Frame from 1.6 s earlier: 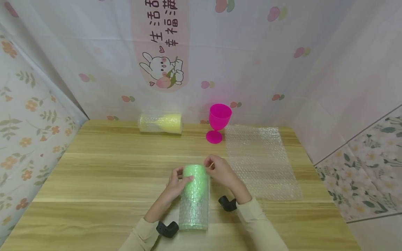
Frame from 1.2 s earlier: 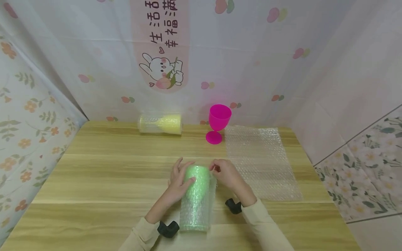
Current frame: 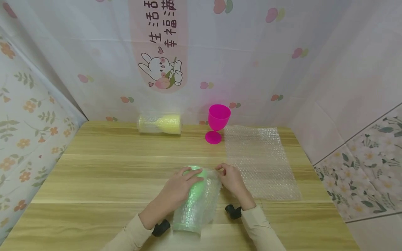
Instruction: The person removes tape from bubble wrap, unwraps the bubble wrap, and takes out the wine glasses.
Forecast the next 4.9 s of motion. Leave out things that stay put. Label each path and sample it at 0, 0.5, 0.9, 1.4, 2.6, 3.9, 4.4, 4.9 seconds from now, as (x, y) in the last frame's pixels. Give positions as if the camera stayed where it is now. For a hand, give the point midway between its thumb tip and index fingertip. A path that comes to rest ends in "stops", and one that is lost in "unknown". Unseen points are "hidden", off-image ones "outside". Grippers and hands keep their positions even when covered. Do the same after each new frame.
green plastic wine glass: (192, 194) (186, 194) (187, 192) (186, 193) (181, 193) (161, 194) (159, 203) (159, 203)
clear bubble wrap sheet: (198, 199) (198, 198) (198, 198) (200, 197) (195, 198) (184, 200) (181, 201) (179, 200)
left hand: (197, 182) (196, 185) (199, 182) (198, 180) (189, 181) (144, 203) (147, 185) (150, 175)
right hand: (220, 174) (219, 173) (203, 165) (220, 159) (205, 203) (203, 205) (204, 201) (205, 191)

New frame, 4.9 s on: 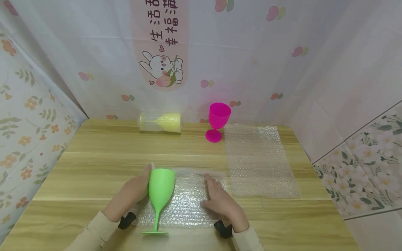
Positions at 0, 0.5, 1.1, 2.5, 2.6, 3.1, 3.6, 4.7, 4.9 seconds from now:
green plastic wine glass: (160, 197) (160, 197) (160, 197) (160, 197) (160, 197) (160, 203) (174, 170) (191, 129) (194, 120)
clear bubble wrap sheet: (180, 197) (179, 187) (179, 187) (176, 189) stops
right hand: (206, 189) (207, 180) (208, 172) (205, 180) (199, 187) (160, 233) (172, 193) (196, 149) (194, 157)

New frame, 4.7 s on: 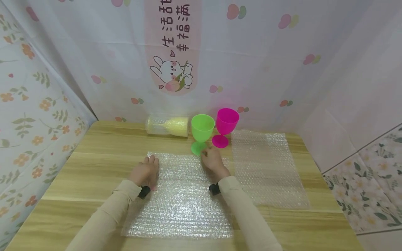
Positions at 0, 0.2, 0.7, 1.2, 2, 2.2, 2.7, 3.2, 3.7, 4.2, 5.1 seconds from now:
green plastic wine glass: (201, 134) (205, 125) stops
clear bubble wrap sheet: (182, 193) (182, 193) (182, 193) (182, 193) (183, 195) (183, 197) (208, 188) (251, 164) (269, 165) stops
left hand: (156, 179) (156, 179) (156, 179) (155, 175) (158, 175) (157, 173) (176, 234) (229, 222) (245, 207) (246, 200) (238, 190)
right hand: (203, 154) (201, 162) (197, 158) (198, 151) (218, 163) (220, 167) (258, 179) (301, 186) (314, 190) (309, 193) (304, 177)

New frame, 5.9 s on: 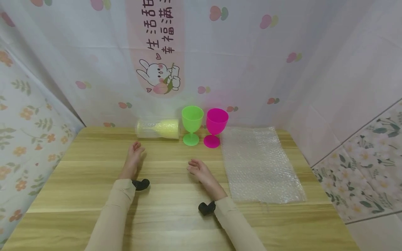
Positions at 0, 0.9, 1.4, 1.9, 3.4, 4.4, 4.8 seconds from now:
yellow plastic wine glass: (160, 129) (162, 132) (165, 154) (178, 173) (182, 182) (190, 190) (189, 192)
clear bubble wrap sheet: (158, 129) (160, 133) (162, 156) (176, 176) (182, 185) (190, 194) (188, 197)
left hand: (140, 145) (144, 145) (149, 175) (170, 200) (170, 181) (179, 180) (186, 176)
right hand: (191, 164) (187, 153) (186, 149) (194, 173) (190, 184) (199, 177) (202, 184)

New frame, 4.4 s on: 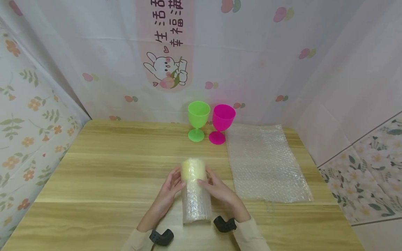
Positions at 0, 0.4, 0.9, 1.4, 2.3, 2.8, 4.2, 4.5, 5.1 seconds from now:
yellow plastic wine glass: (195, 186) (195, 188) (200, 190) (201, 192) (199, 192) (199, 192) (202, 193) stops
clear bubble wrap sheet: (196, 191) (194, 193) (200, 195) (201, 197) (198, 198) (199, 197) (201, 199) stops
left hand: (185, 175) (192, 172) (206, 176) (210, 179) (206, 179) (206, 179) (211, 180) stops
right hand: (204, 173) (207, 180) (213, 187) (213, 191) (211, 192) (212, 192) (204, 185) stops

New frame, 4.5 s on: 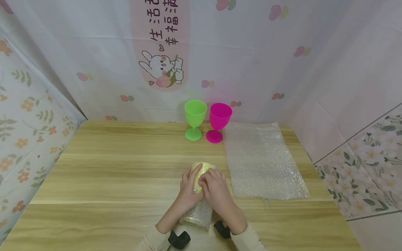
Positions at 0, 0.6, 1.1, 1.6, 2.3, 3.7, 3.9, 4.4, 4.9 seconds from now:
yellow plastic wine glass: (200, 192) (200, 191) (198, 191) (198, 191) (197, 190) (195, 190) (191, 189) (181, 192) (182, 193)
left hand: (207, 179) (208, 179) (205, 177) (203, 176) (201, 172) (207, 175) (197, 172) (170, 178) (197, 196)
right hand: (201, 184) (202, 184) (200, 184) (214, 186) (228, 184) (227, 172) (231, 171) (228, 171) (227, 173)

